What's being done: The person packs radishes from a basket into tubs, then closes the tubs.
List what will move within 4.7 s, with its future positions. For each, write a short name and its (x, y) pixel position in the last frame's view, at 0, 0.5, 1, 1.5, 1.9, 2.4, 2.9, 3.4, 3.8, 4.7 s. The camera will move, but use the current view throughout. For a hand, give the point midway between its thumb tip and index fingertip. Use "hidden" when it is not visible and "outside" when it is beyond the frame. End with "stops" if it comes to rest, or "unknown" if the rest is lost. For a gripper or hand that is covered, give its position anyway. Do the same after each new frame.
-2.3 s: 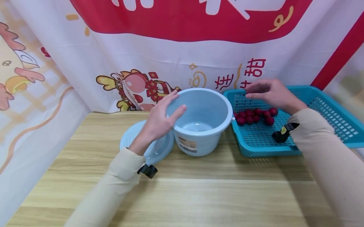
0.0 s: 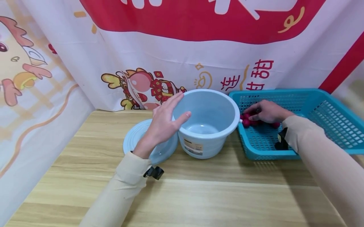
small red radish: (246, 117) (247, 113) (246, 106) (246, 103) (249, 103) (248, 94) (232, 85) (217, 92) (209, 98) (207, 103)
right hand: (243, 115) (243, 112) (242, 105) (241, 102) (243, 102) (243, 91) (230, 84) (214, 93) (207, 99) (204, 104)

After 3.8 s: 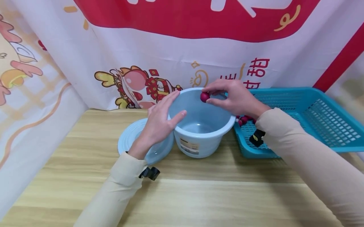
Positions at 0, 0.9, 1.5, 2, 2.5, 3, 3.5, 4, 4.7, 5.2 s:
small red radish: (205, 96) (203, 102) (203, 102) (203, 102) (209, 125) hidden hidden hidden hidden hidden
right hand: (202, 97) (200, 103) (200, 104) (200, 103) (201, 104) (201, 103) (228, 87) (245, 99) (246, 110) (246, 114)

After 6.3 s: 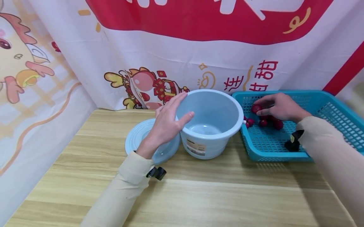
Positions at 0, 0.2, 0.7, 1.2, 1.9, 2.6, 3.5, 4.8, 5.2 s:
small red radish: (257, 109) (255, 105) (249, 92) (234, 86) (214, 97) (212, 103) (203, 127) stops
right hand: (252, 109) (250, 105) (245, 92) (229, 87) (210, 98) (207, 104) (207, 107) (230, 90) (243, 101)

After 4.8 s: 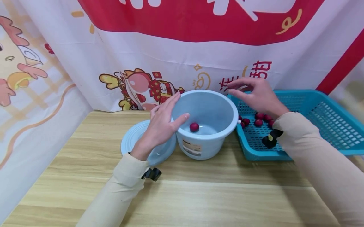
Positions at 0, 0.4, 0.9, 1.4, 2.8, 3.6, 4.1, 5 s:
small red radish: (246, 122) (246, 122) (246, 122) (246, 121) (244, 101) (234, 92) (221, 91) (208, 101)
right hand: (224, 90) (238, 101) (241, 112) (242, 120) (241, 100) (230, 91) (218, 93) (205, 102)

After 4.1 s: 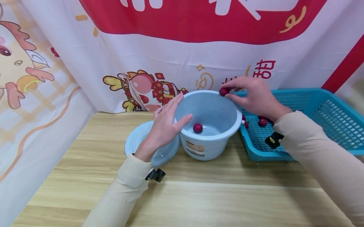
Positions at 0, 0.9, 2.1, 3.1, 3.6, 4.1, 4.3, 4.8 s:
small red radish: (224, 91) (210, 101) (211, 104) (204, 133) stops
right hand: (221, 93) (208, 102) (207, 105) (208, 105) (209, 102) (232, 89) (238, 96) (243, 113)

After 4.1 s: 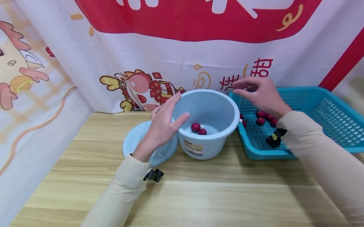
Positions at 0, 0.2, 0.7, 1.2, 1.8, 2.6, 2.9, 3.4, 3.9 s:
small red radish: (242, 117) (242, 117) (242, 117) (242, 117) (242, 117) (242, 116) (242, 116) (244, 117) (246, 106)
right hand: (230, 89) (236, 95) (241, 112) (240, 119) (240, 117) (238, 115) (240, 117) (240, 117) (242, 106)

